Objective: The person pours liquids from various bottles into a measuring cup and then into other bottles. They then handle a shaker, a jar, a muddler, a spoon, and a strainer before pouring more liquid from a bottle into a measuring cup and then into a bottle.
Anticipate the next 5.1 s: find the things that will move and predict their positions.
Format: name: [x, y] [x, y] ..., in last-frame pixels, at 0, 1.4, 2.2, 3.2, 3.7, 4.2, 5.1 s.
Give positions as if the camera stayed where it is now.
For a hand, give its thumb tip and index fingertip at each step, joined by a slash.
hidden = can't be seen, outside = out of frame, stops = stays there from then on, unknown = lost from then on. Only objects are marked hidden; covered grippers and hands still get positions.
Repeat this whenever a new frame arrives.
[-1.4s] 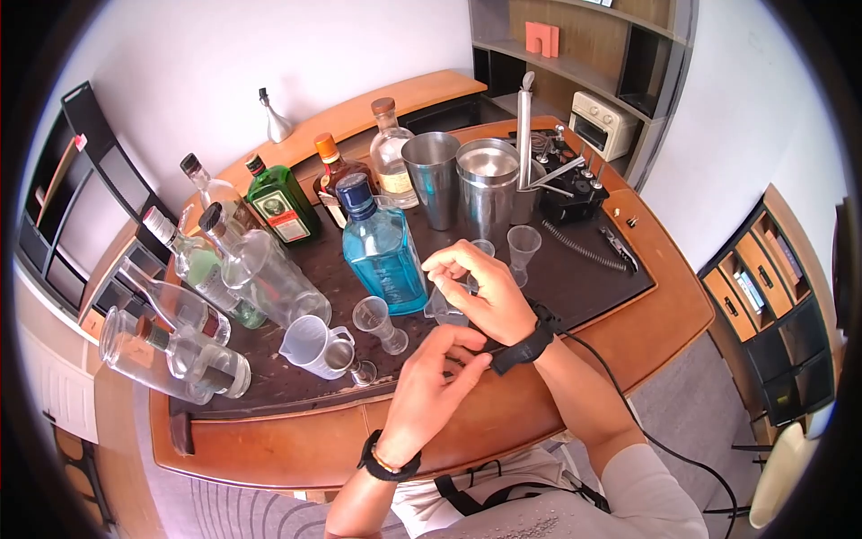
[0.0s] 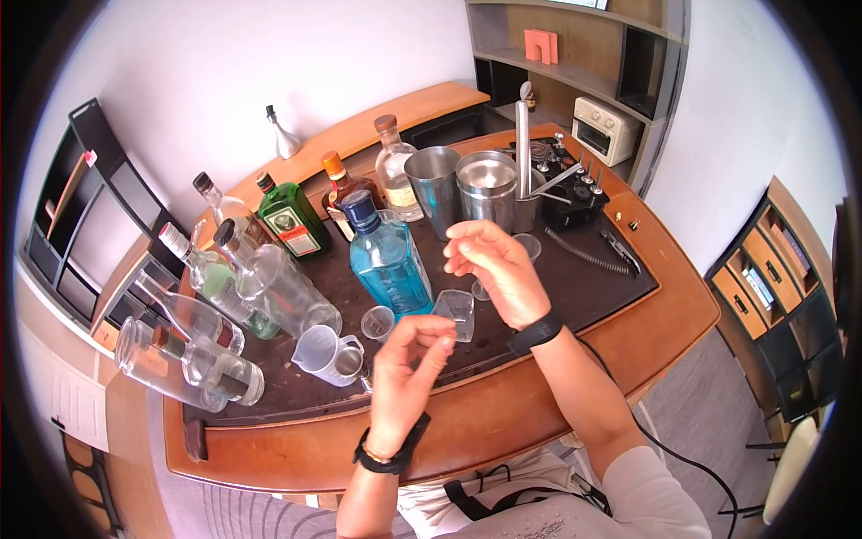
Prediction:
left hand: [449, 339]/[449, 326] [242, 288]/[251, 280] [300, 275]/[287, 249] [345, 231]/[329, 177] [359, 214]/[377, 189] [378, 214]/[366, 188] [372, 230]/[370, 191]
right hand: [465, 245]/[450, 235] [465, 298]/[453, 275] [417, 279]/[411, 221] [386, 283]/[395, 218] stops

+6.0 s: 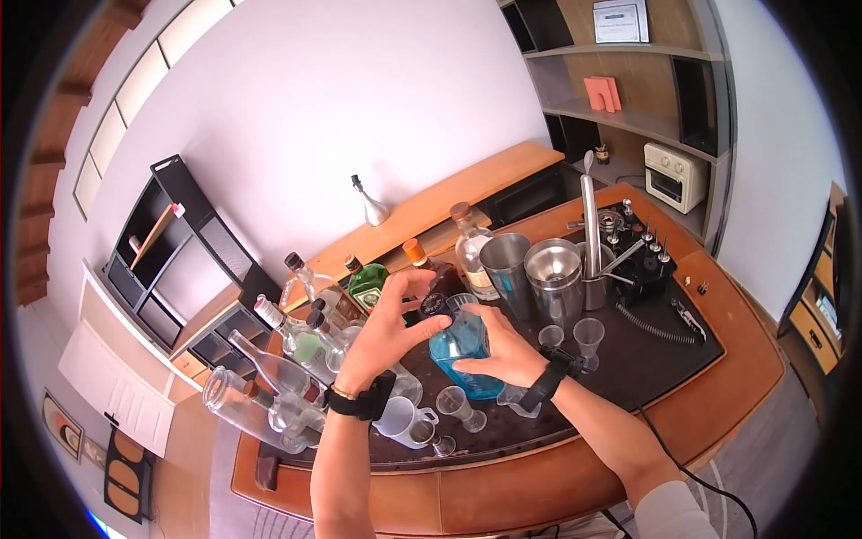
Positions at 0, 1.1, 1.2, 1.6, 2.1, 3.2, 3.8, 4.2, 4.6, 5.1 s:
blue gin bottle: [462, 353] [458, 356] [458, 359] [456, 359] [459, 358] [455, 357] [396, 340] [399, 329] stops
left hand: [443, 321]/[435, 276] [442, 320]/[448, 287] [444, 314]/[444, 278] [446, 317]/[441, 294] [446, 316]/[437, 292] [349, 413]/[345, 402] [334, 422]/[332, 411] [341, 421]/[341, 411] [345, 423]/[345, 411] [329, 420]/[328, 408]
right hand: [457, 367]/[469, 305] [457, 368]/[467, 306] [456, 368]/[466, 307] [458, 368]/[464, 310] [456, 369]/[463, 310] [458, 370]/[460, 309] [393, 345]/[399, 296] [392, 331]/[397, 290] [392, 330]/[401, 289] [399, 329]/[402, 288]

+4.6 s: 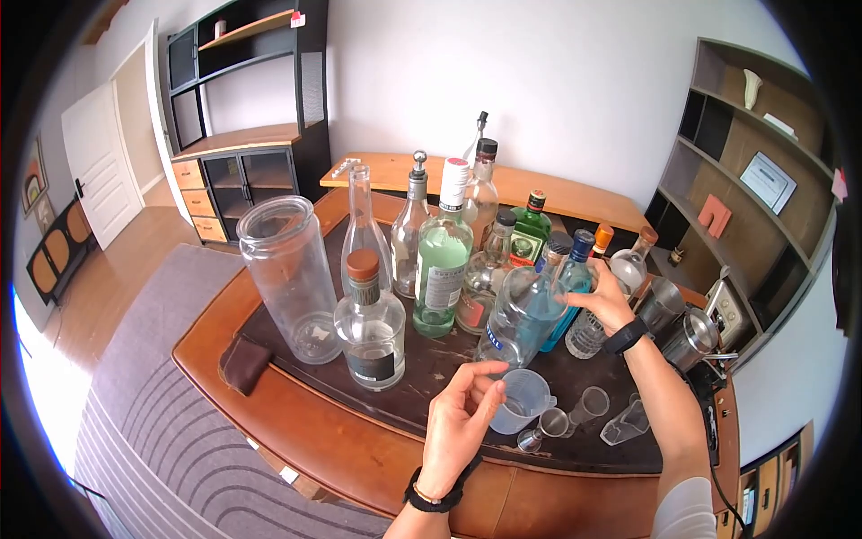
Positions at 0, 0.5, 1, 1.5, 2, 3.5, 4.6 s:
tall clear liquor bottle with brown label: [481, 202] [481, 202] [481, 202] [481, 202] [481, 202] [487, 213] [767, 215]
cork stopper with black top: [488, 148] [488, 148] [488, 148] [488, 148] [488, 148] [486, 153] [760, 52]
left hand: [501, 385]/[501, 367] [479, 372]/[481, 355] [409, 356]/[390, 328] [391, 277]/[343, 224] [393, 172]/[382, 135] [489, 172]/[484, 151] [775, 95]/[747, 55]
right hand: [562, 298]/[576, 262] [618, 311]/[620, 271] [696, 370]/[694, 345] [720, 359]/[716, 327] [722, 355]/[720, 325] [714, 355]/[714, 322] [726, 369]/[732, 322]

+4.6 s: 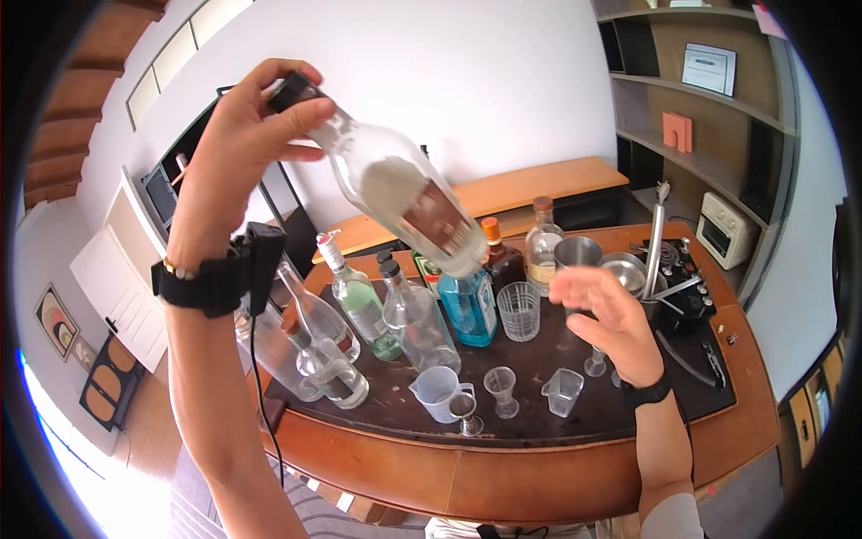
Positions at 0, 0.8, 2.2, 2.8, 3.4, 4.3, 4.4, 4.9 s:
tall clear liquor bottle with brown label: [401, 193] [565, 391] [591, 383] [617, 381] [630, 379] [574, 424] stops
cork stopper with black top: [295, 94] [487, 300] [570, 285] [615, 254] [626, 261] [514, 381] [515, 379] [502, 375]
left hand: [333, 99]/[324, 82] [536, 380]/[521, 284] [346, 529]/[98, 241] [414, 482]/[287, 294] [381, 405]/[369, 366] [511, 417]/[517, 359] [511, 418]/[515, 359] [519, 403]/[502, 362]
right hand: [571, 326]/[567, 271] [551, 446]/[589, 342] [565, 452]/[602, 352] [583, 448]/[622, 356] [597, 441]/[635, 349] [573, 470]/[587, 387] [572, 474]/[587, 390] [567, 466]/[587, 387]

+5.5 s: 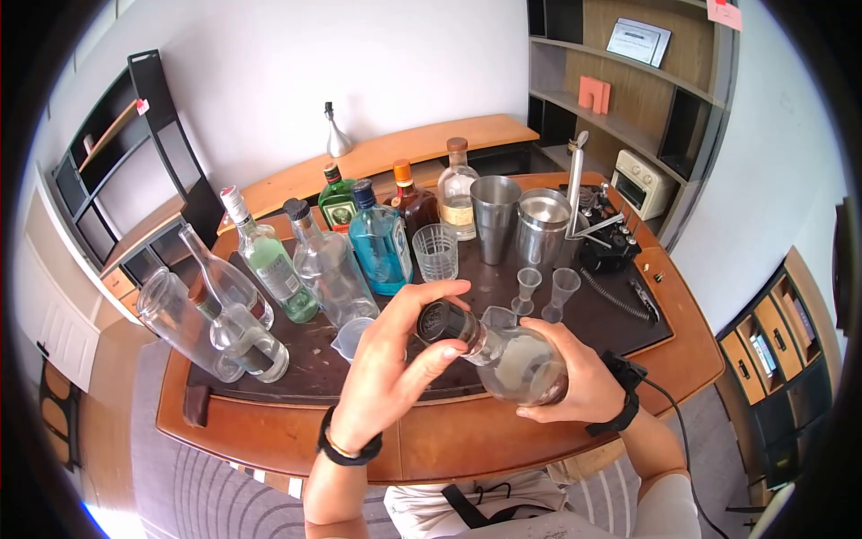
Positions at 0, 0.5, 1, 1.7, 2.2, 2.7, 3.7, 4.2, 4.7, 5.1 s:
tall clear liquor bottle with brown label: [516, 362] [520, 364] [519, 371] [541, 358] [575, 342] [576, 338] [575, 330] stops
cork stopper with black top: [444, 323] [444, 328] [440, 333] [371, 317] [279, 290] [283, 284] [275, 288] [270, 289] [264, 291] [260, 291]
left hand: [471, 349]/[460, 289] [471, 308]/[446, 321] [465, 307]/[444, 328] [327, 274]/[375, 301] [233, 261]/[278, 268] [244, 249]/[286, 267] [231, 256]/[270, 267] [228, 258]/[264, 268] [218, 260]/[257, 269] [216, 260]/[255, 269]
right hand: [524, 414]/[526, 325] [531, 414]/[522, 326] [528, 418]/[525, 329] [547, 407]/[550, 321] [585, 383]/[584, 308] [593, 375]/[583, 305] [601, 365]/[578, 295] [604, 363]/[576, 293] stops

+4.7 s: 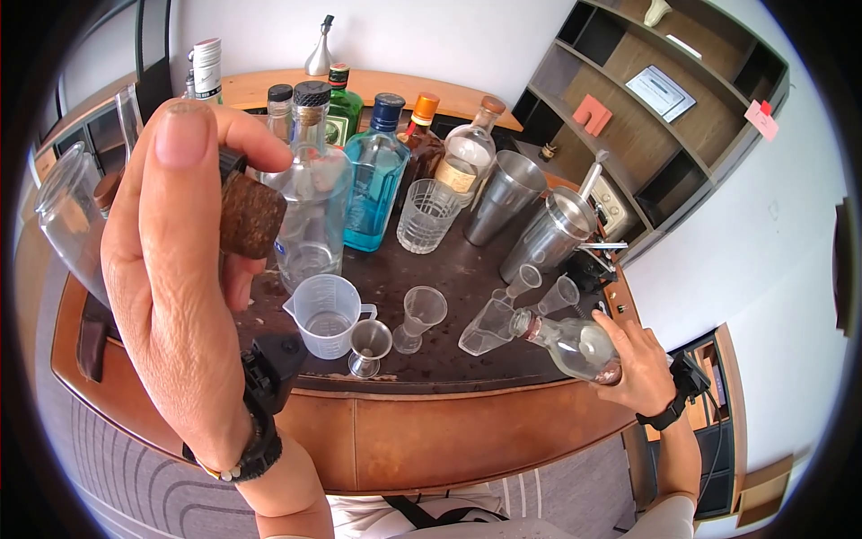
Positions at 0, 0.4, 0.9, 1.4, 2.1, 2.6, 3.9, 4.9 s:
tall clear liquor bottle with brown label: [580, 348] [580, 347] [580, 347] [579, 346] [578, 346] [568, 337] [449, 205] [446, 219]
cork stopper with black top: [246, 213] [236, 210] [234, 211] [238, 210] [237, 212] [254, 208] [289, 219] [340, 210]
left hand: [167, 103]/[240, 158] [162, 104]/[234, 157] [156, 106]/[229, 155] [154, 109]/[236, 159] [152, 107]/[236, 159] [183, 101]/[252, 158] [282, 134]/[271, 177] [333, 144]/[328, 169]
right hand: [602, 385]/[600, 312] [603, 384]/[601, 311] [602, 385]/[600, 310] [602, 384]/[599, 309] [603, 384]/[598, 310] [583, 373]/[589, 303] [435, 249]/[470, 167] [481, 272]/[511, 186]

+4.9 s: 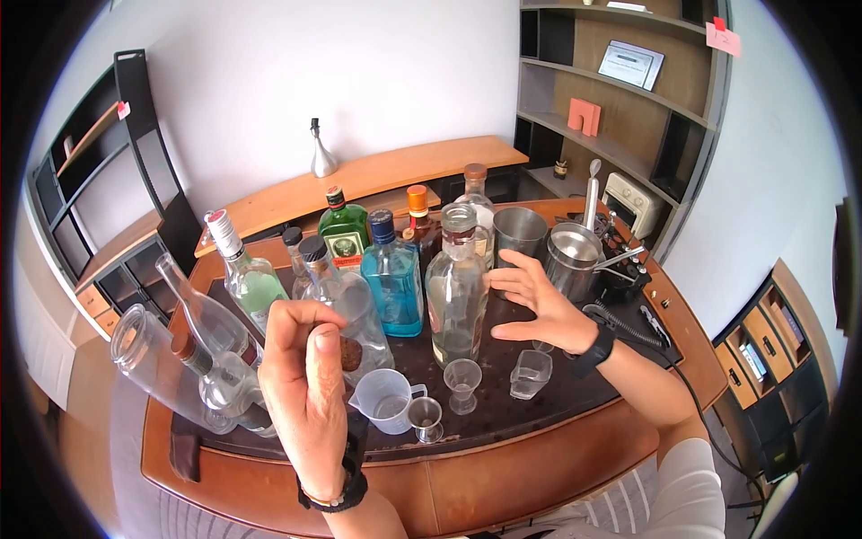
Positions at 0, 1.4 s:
cork stopper with black top: [347, 353] [399, 345]
left hand: [327, 319]/[334, 327] [353, 295]/[400, 328]
right hand: [496, 337]/[503, 251] [528, 397]/[518, 363]

